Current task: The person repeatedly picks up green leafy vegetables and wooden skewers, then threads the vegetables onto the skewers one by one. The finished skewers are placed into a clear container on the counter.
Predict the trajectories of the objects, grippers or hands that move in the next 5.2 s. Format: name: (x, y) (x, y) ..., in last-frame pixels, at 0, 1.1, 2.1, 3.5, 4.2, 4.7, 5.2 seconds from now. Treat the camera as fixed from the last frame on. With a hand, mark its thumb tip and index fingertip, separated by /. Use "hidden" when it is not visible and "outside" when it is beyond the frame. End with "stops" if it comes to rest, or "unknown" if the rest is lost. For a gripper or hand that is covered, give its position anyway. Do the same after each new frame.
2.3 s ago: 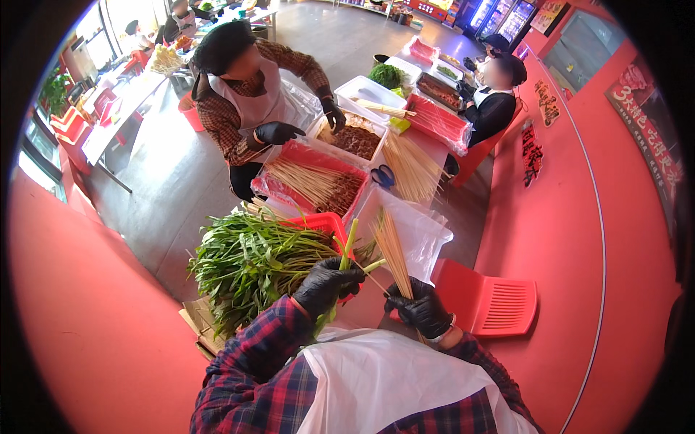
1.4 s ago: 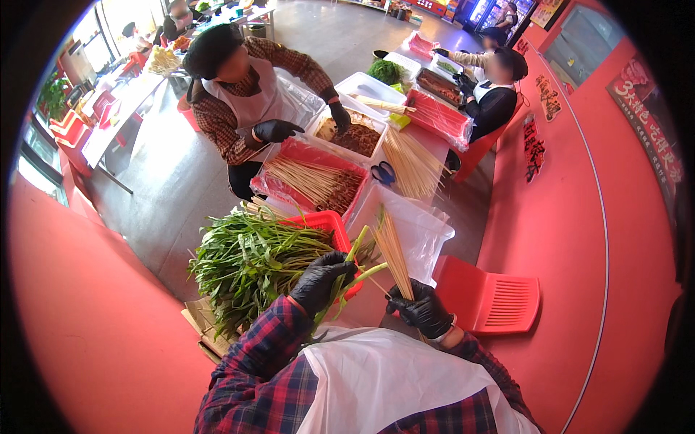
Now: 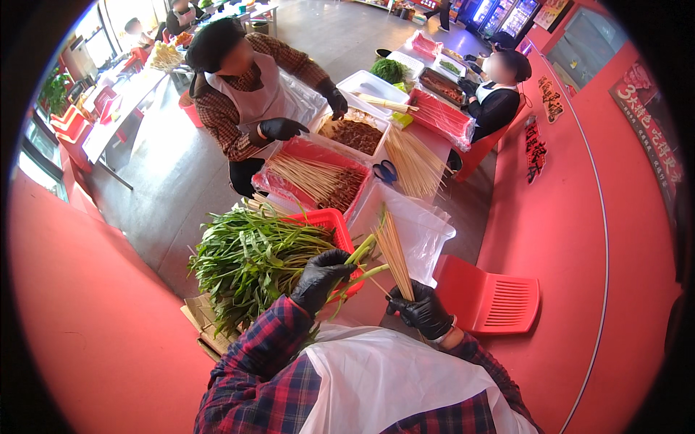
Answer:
bundle of wooden skewers: (401, 273) (404, 273) (427, 260) (455, 297) (431, 300) (431, 307) (416, 294)
bunch of leafy green stalks: (343, 281) (346, 281) (359, 282) (371, 243) stops
bunch of leafy green stalks: hidden hidden hidden hidden (312, 263) (314, 258) (329, 259)
left hand: (350, 268)/(352, 261) (353, 267)/(358, 263) (361, 299)/(369, 281) (333, 219)/(333, 208) (322, 264)/(317, 264) (324, 268)/(321, 257) (339, 265)/(337, 260)
right hand: (394, 299)/(394, 299) (395, 299)/(395, 299) (413, 271)/(411, 270) (451, 306)/(446, 303) (423, 303)/(420, 303) (422, 312)/(419, 312) (407, 300)/(404, 299)

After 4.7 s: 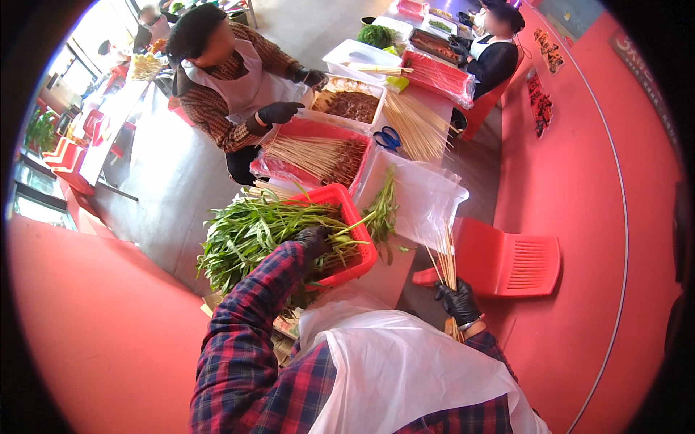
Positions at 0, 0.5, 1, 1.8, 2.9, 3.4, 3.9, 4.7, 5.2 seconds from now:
bundle of wooden skewers: (450, 278) (432, 266) (437, 262) (381, 183) (386, 190) (386, 199) (383, 207) (375, 243) (389, 230)
bunch of leafy green stalks: (324, 238) (339, 237) (307, 225) (324, 236) (333, 249) (343, 242) (341, 242) (316, 242) (317, 243)
left hand: (335, 247)/(331, 236) (350, 241)/(348, 237) (322, 220)/(327, 216) (332, 231)/(339, 227) (339, 232)/(345, 230) (351, 232)/(357, 229) (356, 237)/(361, 230) (323, 212)/(322, 213) (329, 215)/(335, 208)
right hand: (441, 284)/(438, 283) (424, 272)/(420, 271) (426, 270)/(425, 272) (360, 198)/(362, 195) (367, 215)/(366, 208) (369, 217)/(367, 213) (369, 223)/(367, 216) (370, 259)/(368, 269) (388, 254)/(382, 247)

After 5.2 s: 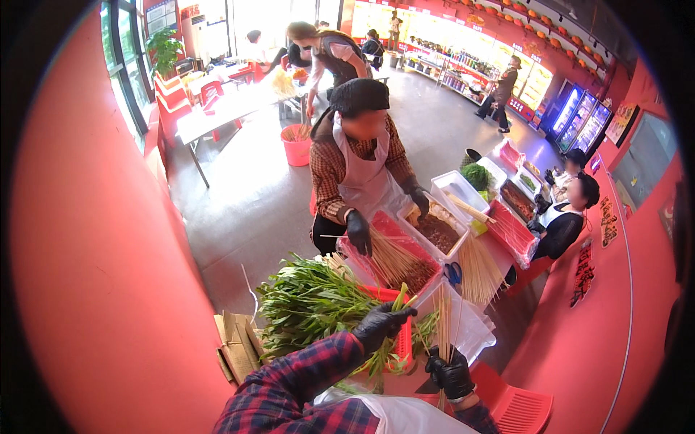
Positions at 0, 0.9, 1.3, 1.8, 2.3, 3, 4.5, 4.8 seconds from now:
bundle of wooden skewers: (444, 342) (442, 351) (444, 349) (443, 349) (446, 349) (444, 352) stops

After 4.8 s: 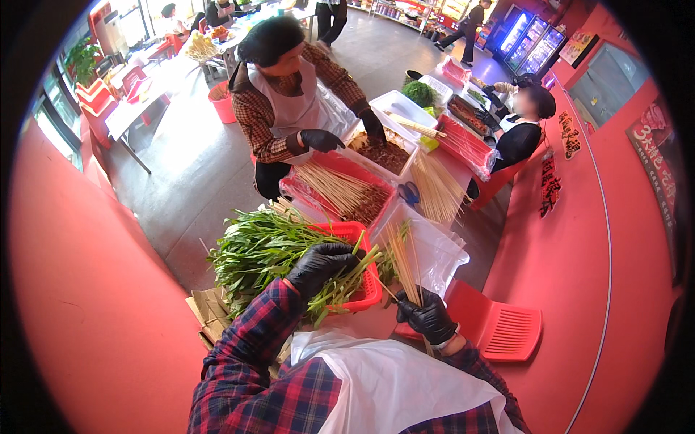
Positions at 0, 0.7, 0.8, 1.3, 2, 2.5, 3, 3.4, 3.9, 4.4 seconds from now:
bundle of wooden skewers: (412, 289) (410, 289) (410, 289) (407, 288) (414, 278) (463, 291) (502, 340) (468, 315) (444, 302) (424, 295)
bunch of leafy green stalks: (349, 278) (348, 277) (348, 277) (347, 276) (361, 279) (396, 283) (394, 256) (393, 261) stops
left hand: (352, 256)/(359, 253) (351, 257)/(357, 253) (351, 258)/(357, 253) (353, 259)/(358, 258) (367, 281)/(374, 271) (391, 292)/(397, 288) (396, 256)/(396, 252) (387, 263)/(390, 248) (328, 267)/(328, 264) (333, 260)/(336, 255)
right hand: (403, 302)/(398, 297) (402, 302)/(397, 297) (402, 302)/(397, 297) (399, 303)/(395, 298) (405, 288)/(401, 284) (455, 291)/(453, 292) (495, 341)/(494, 342) (464, 319)/(459, 322) (438, 306)/(435, 306) (418, 304)/(418, 301)

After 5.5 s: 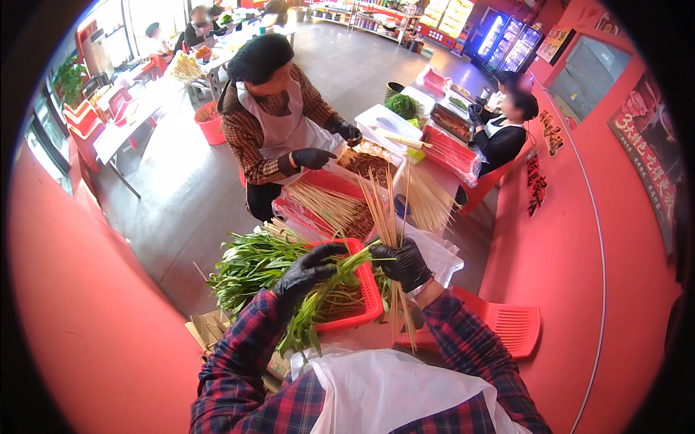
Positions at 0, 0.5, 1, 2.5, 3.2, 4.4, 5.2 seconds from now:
bundle of wooden skewers: (390, 239) (387, 247) (409, 280) (408, 299) stops
left hand: (334, 267)/(341, 249) (355, 270)/(359, 261) (337, 257)/(343, 251) (337, 261)/(341, 257) (341, 267)/(342, 256) (340, 267)/(343, 262) (346, 270)/(347, 265)
right hand: (375, 248)/(373, 242) (373, 260)/(369, 255) (396, 288)/(391, 278) (398, 309)/(398, 300) stops

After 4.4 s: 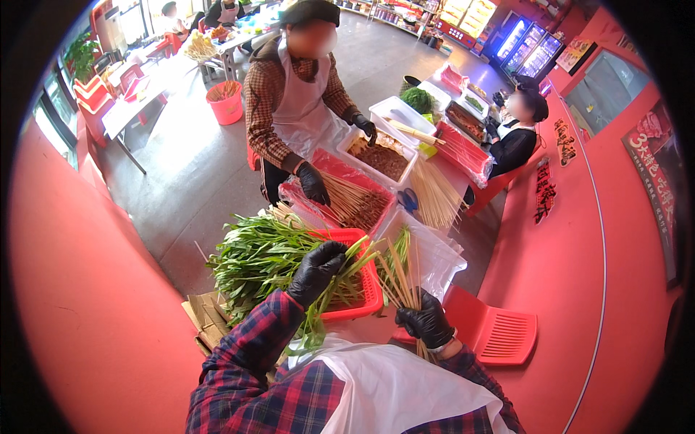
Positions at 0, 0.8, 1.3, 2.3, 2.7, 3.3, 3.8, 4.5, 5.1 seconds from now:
bundle of wooden skewers: (412, 299) (411, 298) (406, 293) (408, 278) (469, 267) (497, 339) (461, 316) (431, 317) (432, 291)
bunch of leafy green stalks: (330, 282) (331, 284) (333, 285) (352, 285) (381, 275) (398, 262) stops
left hand: (344, 258)/(347, 253) (350, 261)/(351, 256) (351, 263)/(353, 257) (373, 270)/(377, 267) (377, 285)/(385, 274) (396, 253)/(394, 250) (351, 222)/(354, 217) (323, 253)/(322, 244) (335, 249)/(334, 239)
right hand: (402, 309)/(400, 296) (401, 309)/(401, 298) (397, 303)/(397, 293) (401, 288)/(398, 279) (459, 265)/(455, 267) (492, 338)/(488, 338) (455, 317)/(452, 320) (423, 323)/(419, 321) (420, 293)/(416, 292)

